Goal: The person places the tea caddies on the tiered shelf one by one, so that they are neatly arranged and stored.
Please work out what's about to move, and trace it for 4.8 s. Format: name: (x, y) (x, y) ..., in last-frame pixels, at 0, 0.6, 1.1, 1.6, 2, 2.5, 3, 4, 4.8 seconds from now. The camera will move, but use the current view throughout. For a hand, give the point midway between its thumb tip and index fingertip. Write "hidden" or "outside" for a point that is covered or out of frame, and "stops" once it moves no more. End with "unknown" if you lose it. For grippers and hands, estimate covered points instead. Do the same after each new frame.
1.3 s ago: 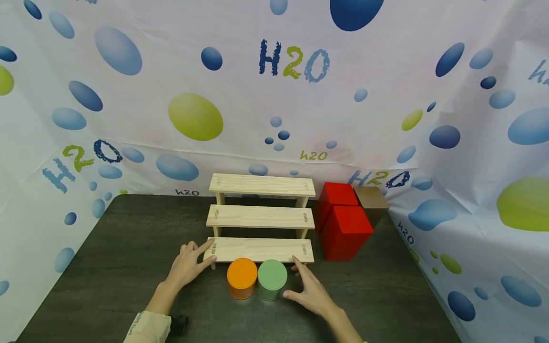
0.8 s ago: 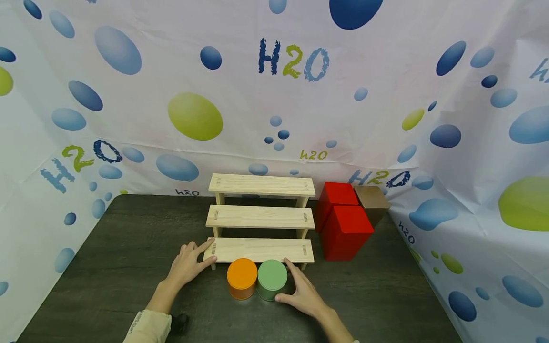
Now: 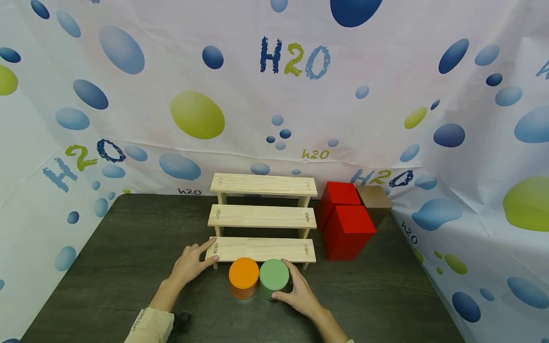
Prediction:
green round tea caddy: (274, 279) (275, 280) (280, 274) (287, 266) (290, 259) (294, 251) (295, 246) stops
right hand: (275, 277) (276, 276) (281, 272) (290, 264) (293, 256) (300, 249) (300, 245) (300, 241) (306, 250)

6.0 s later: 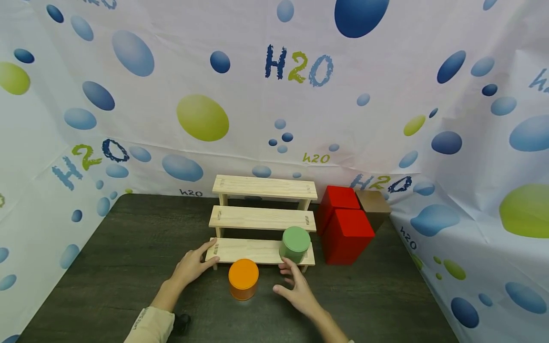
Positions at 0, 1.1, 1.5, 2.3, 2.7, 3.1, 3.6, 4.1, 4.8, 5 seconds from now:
orange round tea caddy: (244, 279) (244, 279) (243, 280) (242, 281) (243, 278) (245, 263) (247, 233) (247, 221) (246, 212) (246, 211)
right hand: (277, 273) (251, 276) (246, 277) (245, 277) (247, 272) (248, 257) (251, 229) (249, 218) (248, 208) (248, 207)

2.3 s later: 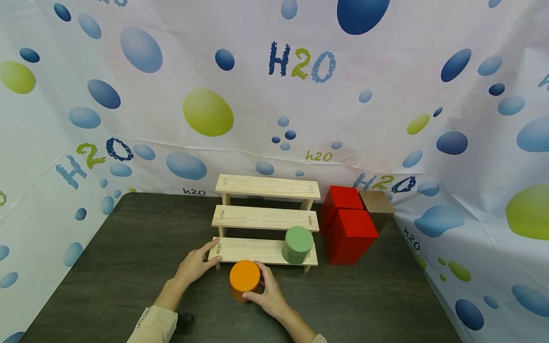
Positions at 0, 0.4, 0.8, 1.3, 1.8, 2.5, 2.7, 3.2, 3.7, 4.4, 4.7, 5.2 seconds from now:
orange round tea caddy: (244, 281) (246, 277) (247, 262) (250, 232) (250, 220) (249, 211) stops
right hand: (247, 277) (249, 271) (250, 255) (254, 227) (251, 216) (251, 207) (250, 206) (250, 205) (261, 202) (302, 207) (322, 212) (351, 220)

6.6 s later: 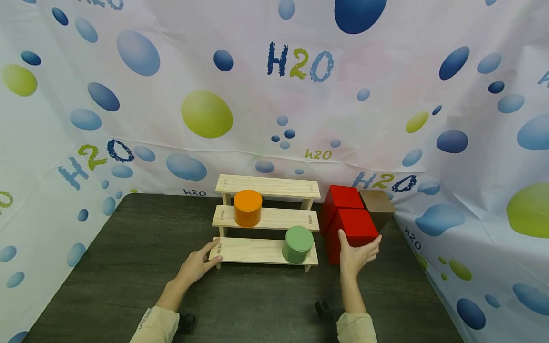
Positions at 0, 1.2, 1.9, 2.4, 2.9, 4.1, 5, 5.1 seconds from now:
tall red square tea caddy: (352, 235) (359, 231) (358, 218) (348, 206) (335, 191) (303, 174) (295, 170) (296, 170)
right hand: (362, 232) (376, 225) (381, 213) (371, 202) (355, 183) (322, 161) (312, 153) (312, 154)

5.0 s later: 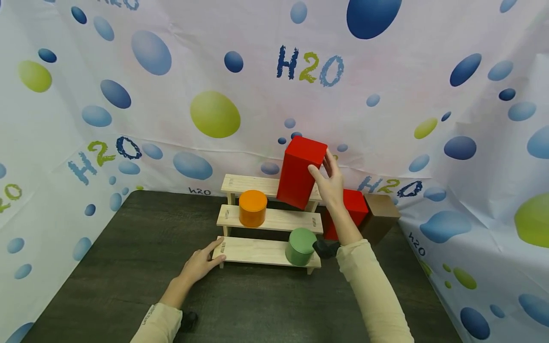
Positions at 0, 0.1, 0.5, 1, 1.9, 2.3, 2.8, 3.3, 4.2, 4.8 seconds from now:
tall red square tea caddy: (301, 172) (302, 173) (301, 172) (296, 169) (277, 163) (270, 162) (262, 161) (255, 160) (245, 159) (241, 159)
right hand: (319, 157) (319, 157) (316, 158) (310, 156) (288, 150) (282, 149) (274, 148) (267, 148) (256, 147) (254, 148)

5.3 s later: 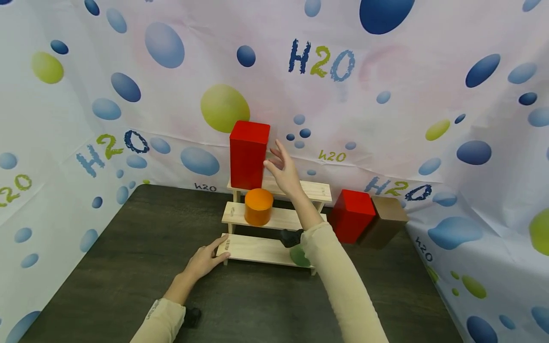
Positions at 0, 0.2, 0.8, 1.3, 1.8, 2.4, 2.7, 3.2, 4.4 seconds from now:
right hand: (270, 150) (278, 154) (301, 169) (310, 183) (324, 194) (343, 207) (352, 212) (360, 216) (361, 212)

